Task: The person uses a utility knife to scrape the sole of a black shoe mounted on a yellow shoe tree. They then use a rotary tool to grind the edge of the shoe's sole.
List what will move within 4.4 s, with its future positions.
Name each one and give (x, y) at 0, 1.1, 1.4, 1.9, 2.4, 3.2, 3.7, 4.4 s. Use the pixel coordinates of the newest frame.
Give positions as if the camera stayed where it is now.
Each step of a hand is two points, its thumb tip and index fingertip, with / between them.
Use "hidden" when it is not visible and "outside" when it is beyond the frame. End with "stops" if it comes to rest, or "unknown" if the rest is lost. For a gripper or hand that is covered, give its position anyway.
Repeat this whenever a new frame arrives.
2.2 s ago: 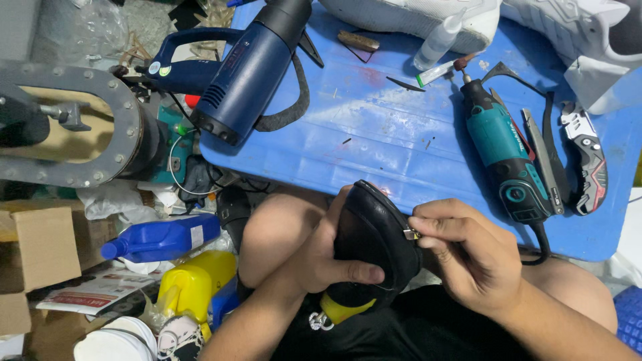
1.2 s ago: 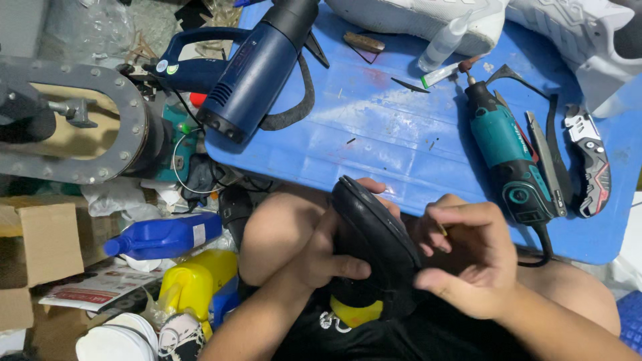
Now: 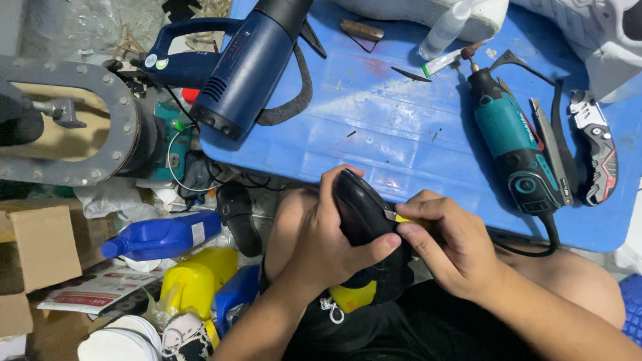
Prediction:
black shoe on a yellow shoe tree: (369, 233) (367, 233) (367, 233) (367, 236) (363, 235) (368, 241) (372, 232) (401, 259)
left hand: (396, 242)/(357, 172) (398, 247)/(353, 175) (396, 249)/(354, 176) (396, 251)/(355, 178) (391, 249)/(352, 178) (393, 262)/(358, 183) (405, 268)/(359, 185) (436, 289)/(388, 217)
right hand: (408, 229)/(406, 212) (405, 227)/(412, 224) (405, 228)/(409, 222) (404, 226)/(407, 219) (403, 228)/(407, 220) (406, 234)/(405, 222) (412, 243)/(436, 233) (406, 296)/(460, 259)

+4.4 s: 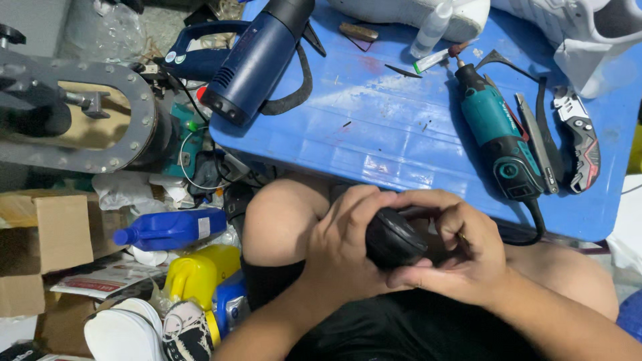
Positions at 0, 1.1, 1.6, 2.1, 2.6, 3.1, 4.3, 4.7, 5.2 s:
black shoe on a yellow shoe tree: (395, 239) (422, 237) (412, 200) (391, 235) (335, 132) (334, 89) (322, 122) (319, 124) (316, 129)
slim yellow utility knife: hidden (532, 159) (500, 154) (513, 146) (507, 141) (505, 167) (456, 189) (450, 187) (448, 189)
left hand: (428, 268)/(381, 196) (397, 305)/(406, 203) (420, 263)/(382, 162) (355, 248)/(373, 181) (393, 179)/(368, 128) (367, 131)/(373, 75) (318, 135)/(339, 99) (317, 137)/(337, 105) (317, 142)/(338, 111)
right hand: (400, 275)/(449, 239) (470, 212)/(500, 171) (455, 188)/(484, 158) (480, 158)/(443, 144) (480, 140)/(481, 140) (458, 185)/(486, 178) (457, 202)/(467, 180) (451, 199)/(462, 184) (450, 194)/(460, 180)

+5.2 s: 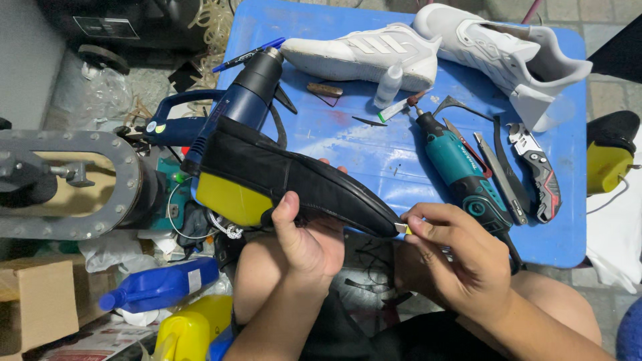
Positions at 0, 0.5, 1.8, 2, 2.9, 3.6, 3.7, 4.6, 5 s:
black shoe on a yellow shoe tree: (288, 183) (287, 184) (275, 185) (275, 185) (265, 184) (263, 184) (263, 184) (265, 184) (278, 191)
slim yellow utility knife: (407, 230) (405, 232) (400, 238) (401, 238) (398, 239) (398, 242) (398, 242) (398, 241) (410, 230)
left hand: (288, 195)/(308, 163) (290, 198)/(314, 166) (289, 209)/(301, 166) (291, 210)/(304, 166) (296, 215)/(311, 169) (297, 221)/(307, 168) (298, 221)/(306, 168) (306, 223)/(311, 171) (329, 236)/(330, 177)
right hand: (411, 234)/(416, 222) (412, 233)/(413, 221) (412, 242)/(407, 225) (412, 240)/(407, 225) (410, 240)/(403, 226) (414, 245)/(400, 226) (414, 245)/(400, 227) (411, 241)/(401, 227) (418, 235)/(415, 221)

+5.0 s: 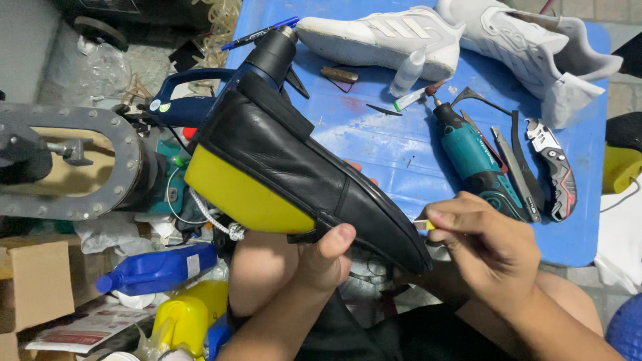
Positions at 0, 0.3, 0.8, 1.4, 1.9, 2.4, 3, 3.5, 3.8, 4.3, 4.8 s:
black shoe on a yellow shoe tree: (293, 178) (287, 173) (276, 174) (276, 175) (277, 177) (276, 180) (277, 181) (285, 179) (278, 177) (273, 182) (275, 182)
slim yellow utility knife: (428, 225) (427, 235) (428, 241) (414, 236) (416, 231) (415, 224) stops
left hand: (346, 227)/(346, 165) (324, 215)/(327, 158) (303, 213)/(314, 154) (313, 214)/(313, 154) (312, 209)/(307, 153) (317, 213)/(302, 156) (325, 218)/(292, 154) (334, 222)/(321, 159) (315, 208)/(302, 152) (321, 213)/(279, 150) (325, 216)/(278, 158)
right hand: (436, 229)/(436, 215) (436, 244)/(435, 225) (439, 249)/(438, 227) (423, 240)/(424, 224) (424, 237)/(426, 221) (425, 232)/(424, 217) (425, 230)/(425, 217) (425, 232)/(425, 219) (427, 234)/(428, 219) (426, 228)/(424, 215) (423, 229)/(424, 216)

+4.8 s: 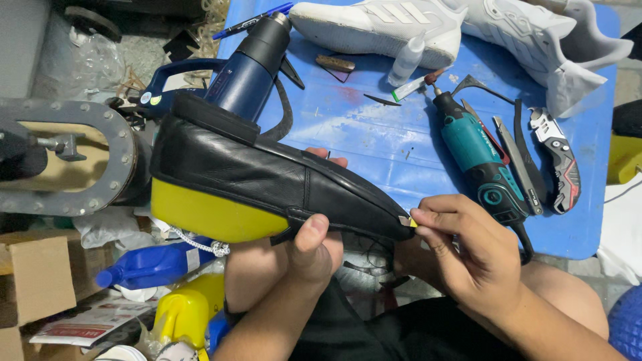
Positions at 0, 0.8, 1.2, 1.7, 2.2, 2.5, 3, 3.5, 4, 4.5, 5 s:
black shoe on a yellow shoe tree: (269, 180) (272, 181) (272, 178) (275, 176) (277, 176) (277, 176) (278, 176) (280, 176) (282, 176) stops
left hand: (320, 215)/(272, 155) (329, 220)/(305, 155) (331, 220)/(311, 154) (331, 223)/(316, 155) (335, 223)/(318, 157) (337, 223)/(318, 157) (338, 224)/(320, 156) (338, 228)/(325, 159) (339, 230)/(326, 159) stops

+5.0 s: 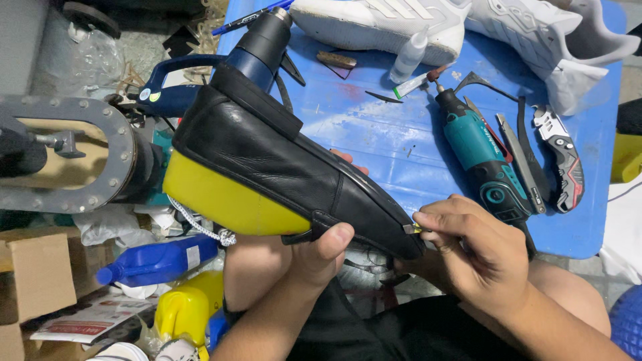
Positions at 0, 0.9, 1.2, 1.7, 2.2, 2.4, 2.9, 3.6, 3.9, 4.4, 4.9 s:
black shoe on a yellow shoe tree: (287, 171) (295, 168) (287, 166) (279, 176) (270, 192) (269, 193) (272, 190) (284, 183) (287, 180) (291, 176) (293, 176)
left hand: (345, 229)/(331, 157) (351, 229)/(342, 162) (340, 223)/(331, 156) (347, 232)/(324, 158) (355, 237)/(320, 159) (357, 239)/(321, 160) (357, 239)/(322, 161) (359, 243)/(333, 162) (361, 242)/(337, 164) (363, 244)/(344, 166) (366, 244)/(341, 166)

